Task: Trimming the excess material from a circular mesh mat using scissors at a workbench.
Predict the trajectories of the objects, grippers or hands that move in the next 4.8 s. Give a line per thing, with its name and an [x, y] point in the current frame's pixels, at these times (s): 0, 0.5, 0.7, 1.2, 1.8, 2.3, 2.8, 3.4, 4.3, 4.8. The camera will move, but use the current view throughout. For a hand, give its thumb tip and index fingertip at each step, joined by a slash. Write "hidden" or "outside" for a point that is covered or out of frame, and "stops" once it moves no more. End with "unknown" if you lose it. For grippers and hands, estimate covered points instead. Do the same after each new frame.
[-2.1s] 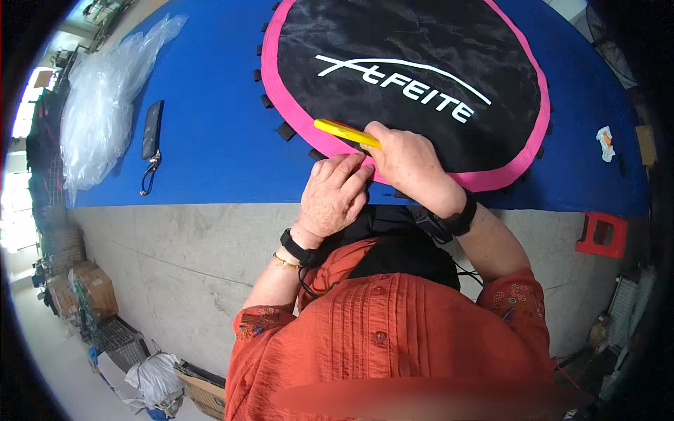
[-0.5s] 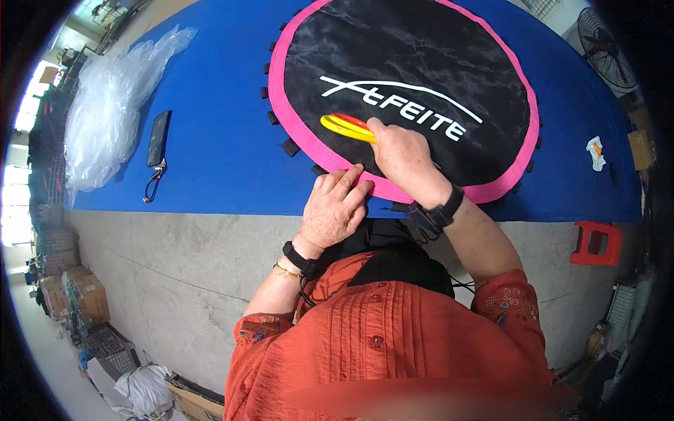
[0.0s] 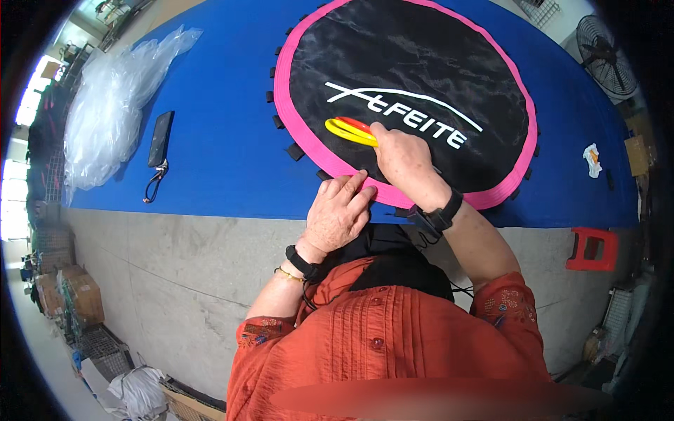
round black mesh mat with pink rim: [405, 97] [402, 97] [402, 98] [403, 95] [416, 96] [426, 104] [432, 111] [436, 113] [414, 109] [404, 101]
scissors with yellow and red handles: [374, 139] [374, 147] [368, 152] [347, 143] [390, 167] [455, 196] [495, 181] [509, 169] [489, 198] [443, 205]
left hand: [363, 209]/[372, 187] [363, 208]/[372, 186] [364, 209]/[372, 187] [364, 209]/[369, 192] [361, 207]/[371, 187] [352, 207]/[364, 190] [343, 208]/[358, 191] [342, 208]/[354, 188] [355, 206]/[364, 186] [362, 207]/[370, 186]
right hand: [377, 144]/[379, 135] [380, 151]/[379, 144] [374, 157]/[373, 146] [353, 153]/[353, 140] [394, 173]/[396, 164] [458, 197]/[457, 187] [491, 177]/[494, 168] [503, 165]/[506, 163] [479, 192]/[482, 189] [430, 203]/[432, 195]

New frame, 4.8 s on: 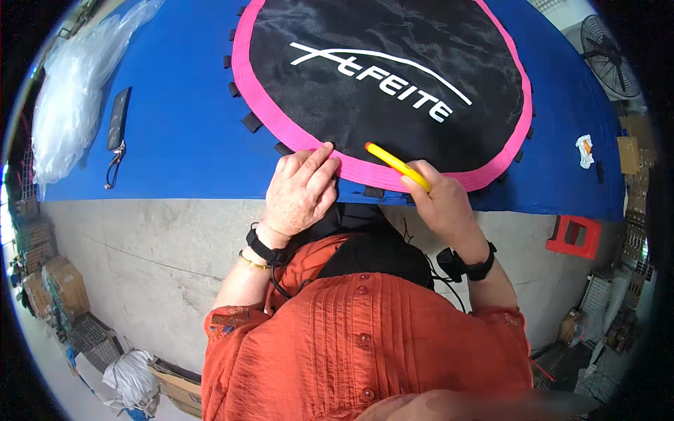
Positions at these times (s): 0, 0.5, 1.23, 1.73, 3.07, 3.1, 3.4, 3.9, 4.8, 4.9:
scissors with yellow and red handles: [421, 182] [427, 173] [418, 170] [406, 165] [357, 145] [355, 144] [363, 151] [379, 157] stops
right hand: [407, 179]/[409, 170] [409, 175]/[413, 168] [398, 172]/[404, 166] [384, 167]/[391, 160] [344, 149]/[351, 143] [341, 147]/[348, 140] [348, 154]/[356, 150] [364, 161]/[369, 150] stops

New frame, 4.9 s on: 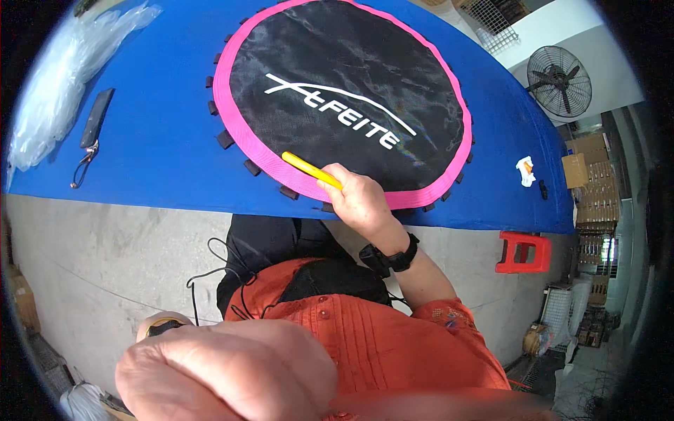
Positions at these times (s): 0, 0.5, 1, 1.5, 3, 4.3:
left hand: outside outside [262, 403]/outside outside outside [237, 177]/[252, 151]

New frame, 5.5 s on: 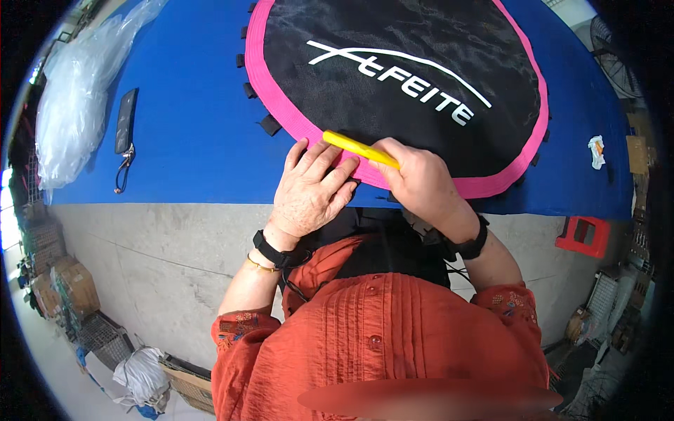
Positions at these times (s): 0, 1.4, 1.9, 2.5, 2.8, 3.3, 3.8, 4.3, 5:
round black mesh mat with pink rim: [397, 68] [397, 68] [397, 68] [397, 68] [397, 68] [399, 65] [395, 71] [385, 71] [400, 33]
scissors with yellow and red handles: [388, 160] [519, 149] [560, 173] [553, 175] [550, 177] [561, 158] stops
right hand: [379, 162]/[378, 151] [512, 144]/[515, 146] [557, 169]/[560, 172] [548, 180]/[554, 178] [545, 181]/[553, 180] [529, 143]/[543, 137] [530, 129]/[527, 122] [534, 93]/[532, 96] [589, 99]/[591, 87]

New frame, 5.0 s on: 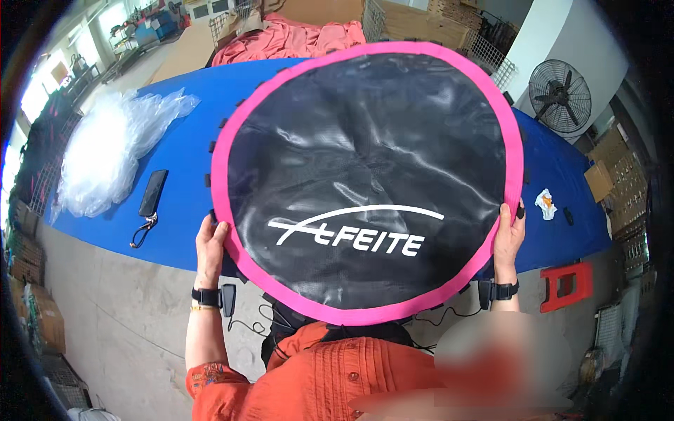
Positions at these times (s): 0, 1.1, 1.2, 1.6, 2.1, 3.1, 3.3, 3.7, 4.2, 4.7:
round black mesh mat with pink rim: [366, 182] [355, 152] [354, 157] [357, 160] [354, 145] [365, 169] [372, 169] [396, 165] [361, 227] [246, 245]
left hand: [226, 221]/[224, 212] [201, 231]/[200, 223] [201, 231]/[200, 222] [203, 229]/[202, 220] [201, 232]/[196, 218] [205, 222]/[202, 210] [213, 220]/[209, 207] [235, 218]/[222, 205] [143, 262]/[194, 205] [98, 276]/[107, 255]
right hand: [504, 206]/[509, 193] [519, 206]/[519, 198] [519, 206]/[516, 199] [512, 214]/[516, 203] unknown

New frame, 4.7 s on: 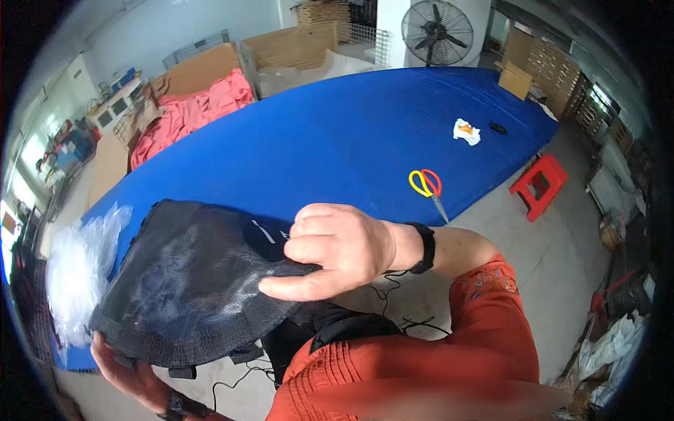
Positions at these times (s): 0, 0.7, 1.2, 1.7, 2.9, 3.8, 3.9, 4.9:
round black mesh mat with pink rim: [200, 282] [202, 282] [224, 238] [259, 261] [257, 266] [264, 228] [264, 230] [258, 229]
left hand: [92, 339]/[97, 323] [87, 342]/[83, 327] [77, 331]/[69, 318] [133, 344]/[115, 326] [149, 331]/[147, 315] [246, 300]/[217, 285] [257, 302]/[228, 287] [258, 302]/[232, 287]
right hand: [296, 272]/[268, 283] [335, 275]/[330, 259] [336, 157]/[333, 124] [388, 214]/[378, 194] [380, 242]/[364, 237] [356, 244]/[352, 222] [358, 242]/[351, 223] [360, 236]/[352, 219]

